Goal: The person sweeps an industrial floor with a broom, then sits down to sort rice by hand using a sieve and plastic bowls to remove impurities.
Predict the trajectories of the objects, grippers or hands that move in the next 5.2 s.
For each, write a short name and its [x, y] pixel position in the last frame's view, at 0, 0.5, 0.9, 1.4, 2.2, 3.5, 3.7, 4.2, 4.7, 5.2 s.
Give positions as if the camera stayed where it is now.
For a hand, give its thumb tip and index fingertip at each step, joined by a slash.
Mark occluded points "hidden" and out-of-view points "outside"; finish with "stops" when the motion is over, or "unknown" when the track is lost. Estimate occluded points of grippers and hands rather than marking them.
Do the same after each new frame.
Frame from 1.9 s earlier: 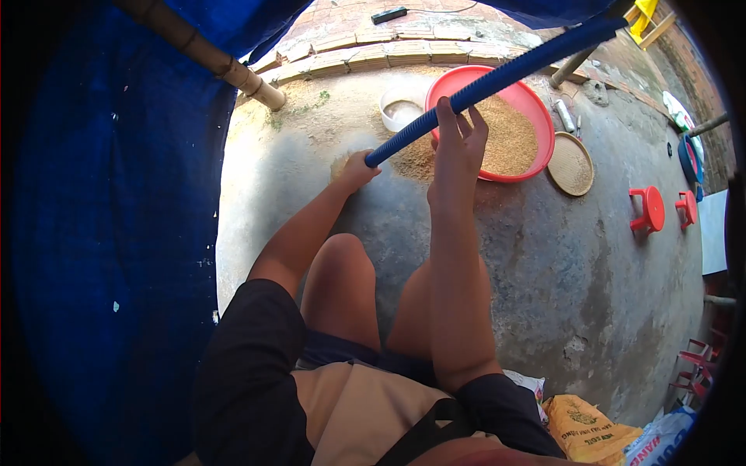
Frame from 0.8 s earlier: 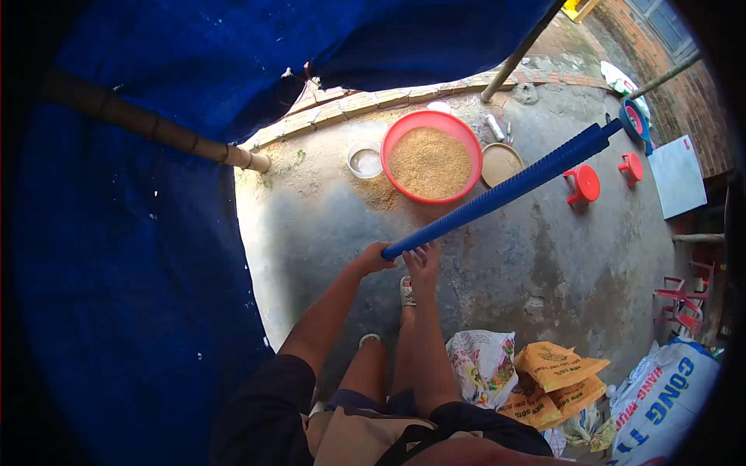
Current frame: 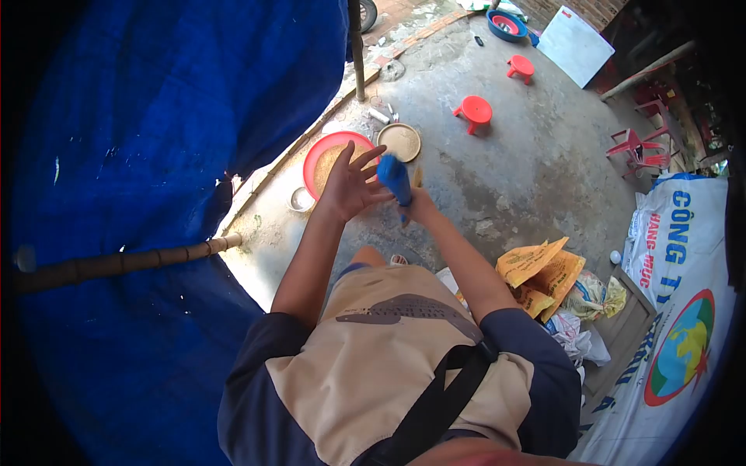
straw broom with blue handle: [402, 195] [468, 157] [430, 137] [473, 125] [534, 82] [585, 47] [590, 54] [605, 42] [615, 62] [627, 69]
left hand: [354, 145]/[386, 152] [466, 152]/[467, 158] [429, 148]/[430, 152] [489, 142]/[492, 144] [539, 92]/[536, 96] [582, 54]/[586, 55] [590, 63]/[592, 65] [602, 43]/[604, 44] [618, 65]/[619, 65] [625, 69]/[627, 70]
right hand: [397, 204]/[397, 198] [473, 172]/[469, 173] [430, 135]/[423, 144] [485, 111]/[474, 122] [559, 98]/[550, 106] [588, 47]/[591, 50] [597, 55]/[600, 57] [602, 38]/[603, 40] [617, 65]/[615, 64] [626, 69]/[625, 69]

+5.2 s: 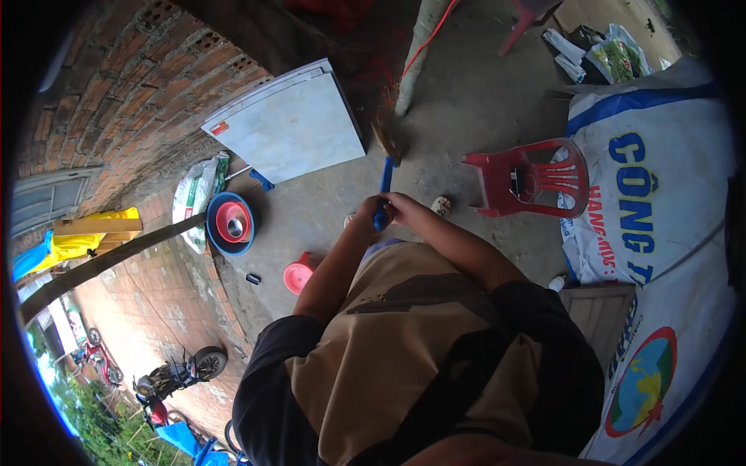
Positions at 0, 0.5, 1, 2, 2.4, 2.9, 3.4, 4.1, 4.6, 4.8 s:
straw broom with blue handle: [386, 178] [498, 149] [466, 133] [528, 93] [527, 59] [534, 51] [578, 40] [569, 7] outside outside
left hand: [383, 194]/[389, 198] [485, 156]/[489, 163] [471, 147]/[477, 153] [516, 92]/[518, 98] [515, 58]/[517, 63] [534, 53]/[539, 56] [577, 26]/[580, 31] outside outside outside
right hand: [384, 188]/[383, 195] [482, 158]/[479, 160] [468, 143]/[467, 148] [518, 89]/[515, 91] [510, 59]/[510, 62] [532, 51]/[534, 54] [567, 43]/[562, 43] [572, 7]/[569, 4] outside outside

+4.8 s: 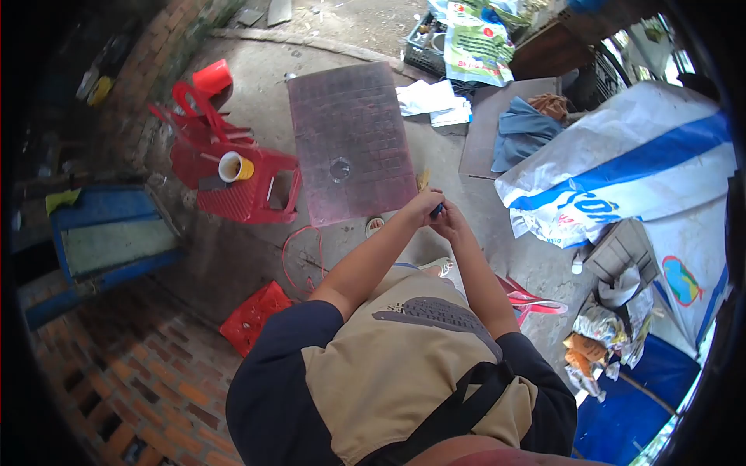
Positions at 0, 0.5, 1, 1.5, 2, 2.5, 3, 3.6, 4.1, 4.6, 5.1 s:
straw broom with blue handle: [434, 205] [465, 218] [470, 215] [497, 228] [507, 278] [483, 236] [497, 362] [539, 414] [526, 441] [536, 452] [558, 445]
left hand: [446, 204]/[445, 194] [480, 246]/[480, 234] [463, 222]/[460, 221] [494, 245]/[492, 245] [505, 263]/[504, 264] [488, 267]/[488, 265] [505, 367]/[504, 365] [554, 426]/[542, 426] [527, 455]/[524, 451] [541, 459]/[543, 457] [561, 455]/[565, 451]
right hand: [439, 196]/[428, 198] [467, 230]/[462, 228] [460, 216]/[458, 217] [493, 241]/[493, 245] [499, 258]/[500, 258] [488, 260]/[485, 258] [497, 347]/[493, 345] [532, 412]/[538, 407] [525, 439]/[525, 436] [533, 451]/[535, 446] [558, 441]/[556, 441]

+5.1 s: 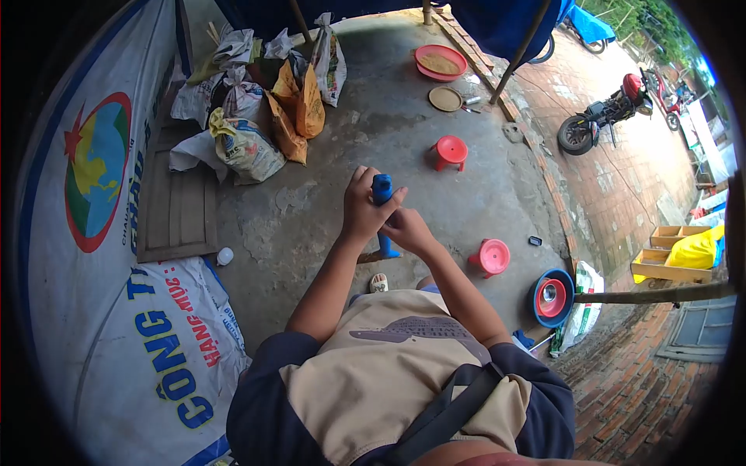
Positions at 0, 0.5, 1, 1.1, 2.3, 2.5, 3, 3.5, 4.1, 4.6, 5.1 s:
straw broom with blue handle: [384, 233] [362, 175] [317, 184] [297, 198] [186, 272] [182, 277] [175, 249] [175, 249] [175, 249] hidden hidden
left hand: [403, 191]/[380, 190] [379, 123]/[372, 127] [275, 140]/[276, 148] [244, 158]/[246, 166] [130, 250]/[130, 258] [129, 263]/[129, 270] [118, 274]/[117, 283] [111, 296]/[110, 312] [125, 251]/[122, 265] unknown
right hand: [376, 227]/[384, 214] [367, 160]/[361, 151] [304, 167]/[296, 161] [277, 184]/[266, 179] [142, 251]/[140, 257] [138, 265]/[137, 270] [123, 270]/[127, 269] [116, 290]/[119, 297] [115, 252]/[111, 271] [163, 231]/[158, 255] unknown

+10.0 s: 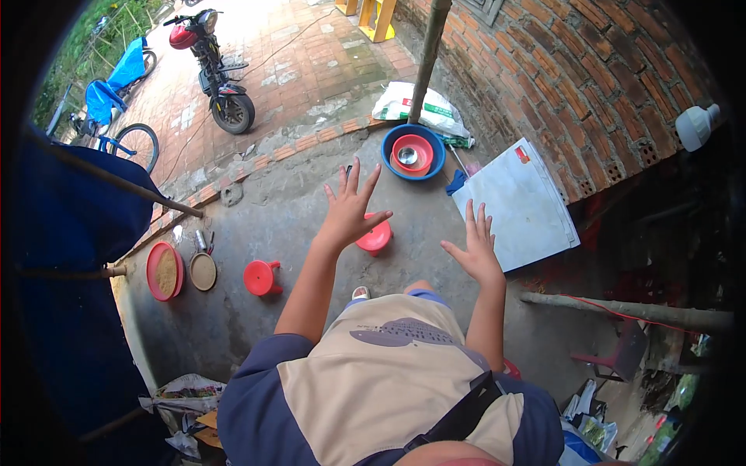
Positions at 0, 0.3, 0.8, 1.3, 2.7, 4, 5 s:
left hand: [391, 217]/[381, 168] [382, 193]/[366, 150] unknown
right hand: [444, 245]/[474, 201] [449, 205]/[473, 162] unknown

